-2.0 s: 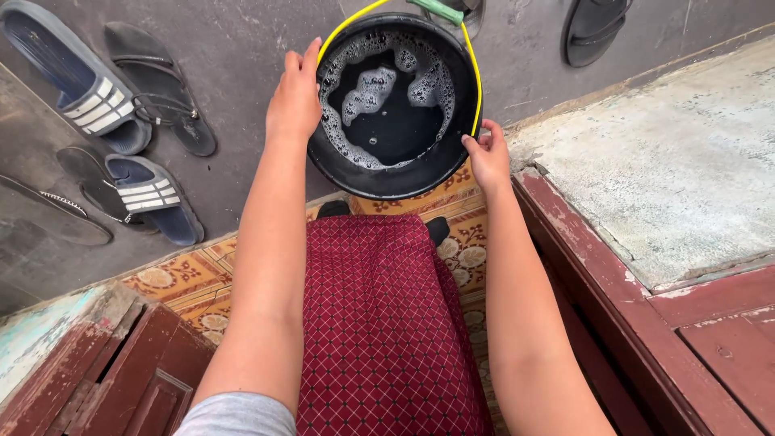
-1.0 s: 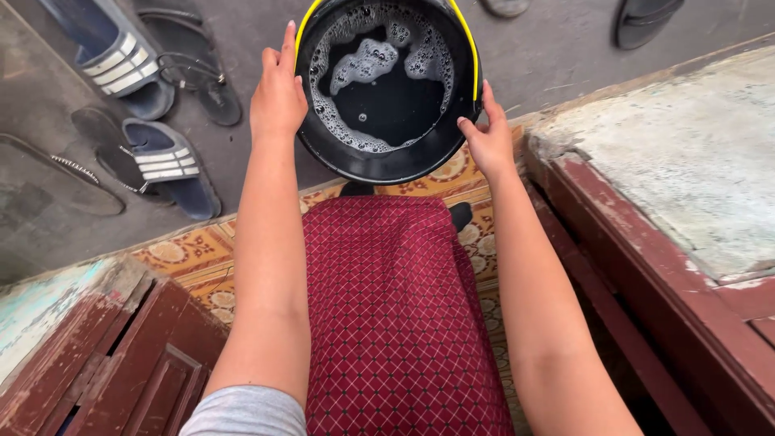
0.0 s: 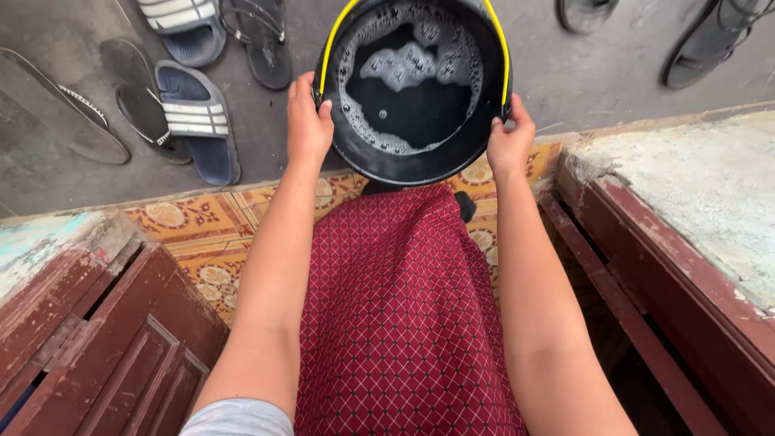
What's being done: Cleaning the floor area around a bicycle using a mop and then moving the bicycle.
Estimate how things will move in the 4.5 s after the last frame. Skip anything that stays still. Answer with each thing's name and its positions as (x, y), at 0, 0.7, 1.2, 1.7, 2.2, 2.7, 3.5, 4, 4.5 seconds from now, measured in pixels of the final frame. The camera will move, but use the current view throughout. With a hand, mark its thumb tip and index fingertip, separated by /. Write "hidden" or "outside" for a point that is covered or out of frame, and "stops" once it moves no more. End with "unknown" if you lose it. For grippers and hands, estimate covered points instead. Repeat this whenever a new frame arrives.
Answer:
black bucket with yellow handle: (412, 90) (399, 77) (399, 77) (399, 77) (399, 77) (399, 77) (399, 77) hidden hidden
left hand: (325, 105)/(313, 76) (325, 117)/(315, 65) (408, 165)/(405, 84) (519, 301)/(589, 230) outside outside outside outside outside
right hand: (495, 120)/(513, 94) (488, 112)/(522, 67) (558, 173)/(630, 109) (759, 360)/outside outside outside outside outside outside

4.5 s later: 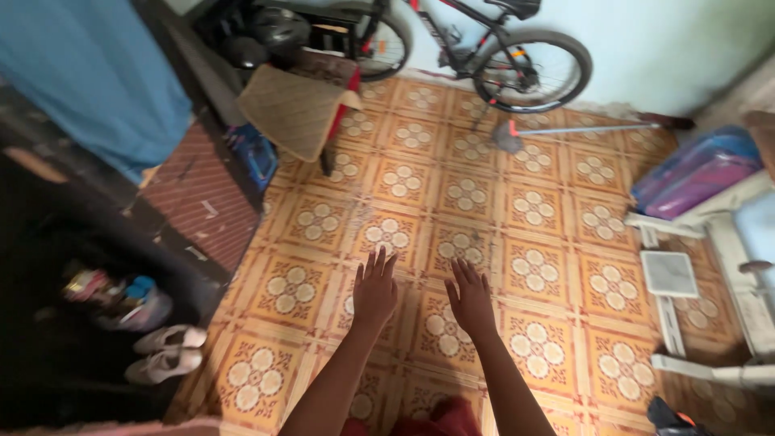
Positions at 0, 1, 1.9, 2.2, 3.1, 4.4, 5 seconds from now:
left hand: (392, 279)/(392, 254) (488, 165)/(489, 149) (541, 88)/(551, 75) (559, 77)/(569, 64) (631, 51)/(641, 40) (655, 26)/(664, 21) (633, 77)/(633, 72)
right hand: (448, 281)/(454, 259) (537, 170)/(542, 155) (577, 104)/(589, 96) (601, 89)/(611, 82) (666, 67)/(675, 61) (694, 39)/(702, 37) (667, 70)/(666, 70)

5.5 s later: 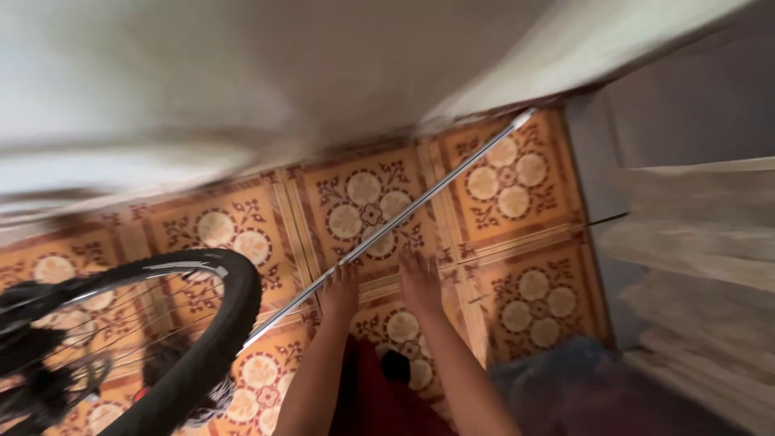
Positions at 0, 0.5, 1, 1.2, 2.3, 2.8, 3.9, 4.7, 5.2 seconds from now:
string mop with metal handle: (351, 257) (377, 267) (417, 283) (433, 293) outside outside hidden hidden hidden
left hand: (352, 287)/(351, 264) (371, 278)/(363, 264) (353, 328)/(341, 303) (375, 342)/(352, 308) outside outside outside outside outside
right hand: (401, 271)/(400, 251) (416, 240)/(408, 221) (507, 250)/(507, 227) (538, 256)/(544, 247) outside outside unknown

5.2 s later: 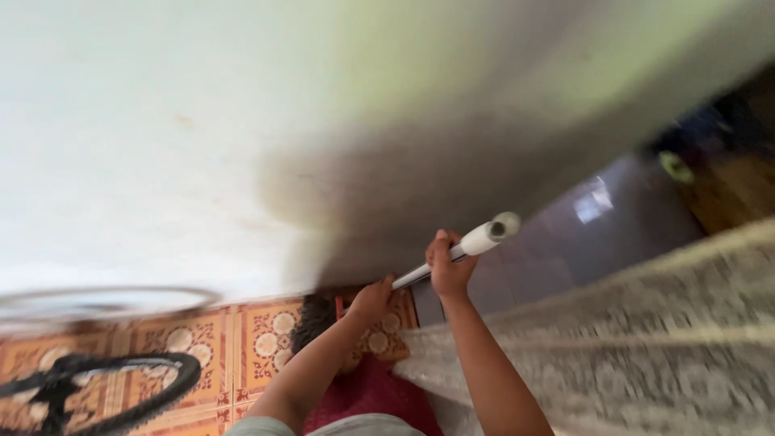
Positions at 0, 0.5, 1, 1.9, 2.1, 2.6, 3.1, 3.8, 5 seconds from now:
string mop with metal handle: (401, 282) (355, 298) (378, 367) (467, 329) (489, 329) (504, 356) (510, 367) (502, 302) (555, 302)
left hand: (396, 300)/(392, 276) (361, 292)/(342, 285) (376, 341)/(353, 340) (450, 316)/(438, 323) (469, 314)/(461, 323) (476, 339)/(471, 344) (490, 356)/(485, 361) (471, 289)/(472, 293) (520, 293)/(512, 295)
right hand: (440, 233)/(443, 256) (329, 278)/(348, 282) (367, 410)/(388, 393) (486, 291)/(491, 281) (505, 276)/(512, 259) (508, 317)/(516, 303) (512, 321)/(515, 309) (542, 239)/(545, 234) (599, 262)/(612, 261)

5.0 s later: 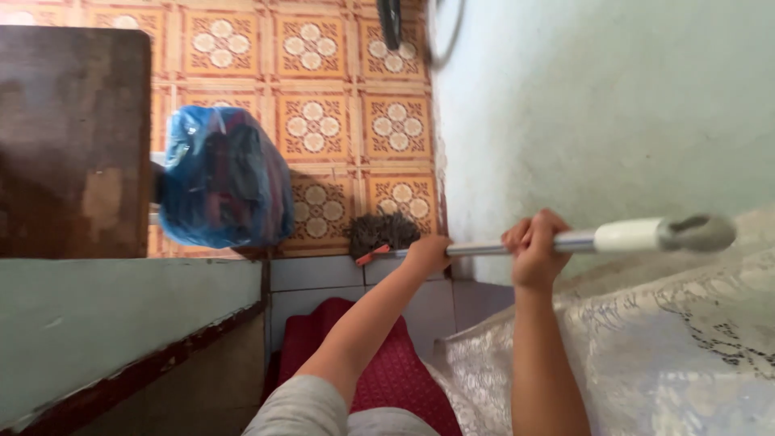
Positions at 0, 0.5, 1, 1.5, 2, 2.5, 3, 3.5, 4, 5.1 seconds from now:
string mop with metal handle: (458, 249) (373, 230) (371, 238) (364, 247) (401, 244) (477, 249) (493, 273) (412, 273) (376, 281) (408, 286)
left hand: (456, 255)/(451, 252) (376, 233)/(375, 231) (375, 244)/(373, 236) (364, 248)/(358, 254) (400, 236)/(397, 241) (478, 251)/(478, 250) (492, 281)/(489, 280) (409, 278)/(410, 275) (377, 276)/(371, 277) (346, 335)/(351, 326)
right hand: (536, 216)/(536, 243) (398, 175)/(407, 192) (369, 228)/(375, 238) (379, 226)/(388, 239) (435, 207)/(448, 223) (517, 208)/(524, 239) (552, 239)/(555, 266) (487, 244)/(494, 267) (437, 258)/(438, 274) (446, 300)/(454, 294)

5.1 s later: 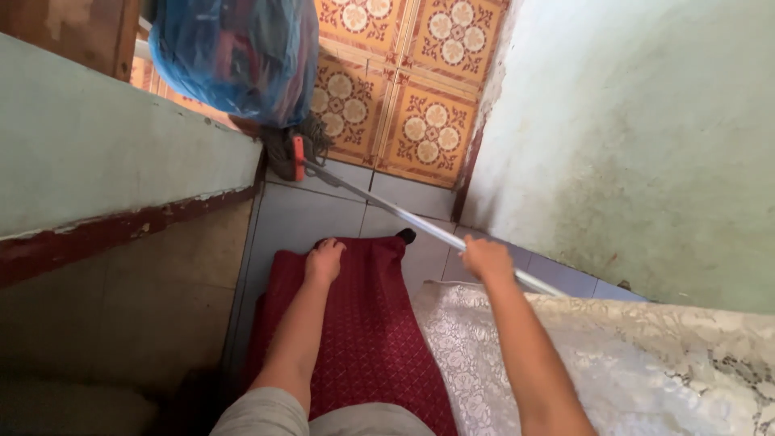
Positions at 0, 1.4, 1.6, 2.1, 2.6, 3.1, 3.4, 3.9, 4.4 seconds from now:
string mop with metal handle: (421, 224) (434, 149) (445, 103) (463, 25) (473, 10) outside outside outside (479, 23)
left hand: (336, 254)/(343, 246) (411, 214)/(416, 208) (420, 190)/(424, 184) (451, 107)/(452, 98) (466, 104)/(468, 95) (465, 99)/(468, 73) (461, 79)/(455, 36) (463, 70)/(477, 33) (474, 129)/(487, 104)
right hand: (460, 253)/(469, 248) (439, 204)/(440, 215) (449, 156)/(448, 170) (471, 66)/(476, 74) (491, 86)/(498, 60) (487, 94)/(499, 64) (478, 92)/(483, 57) (492, 111)/(502, 89) (513, 183)/(518, 162)

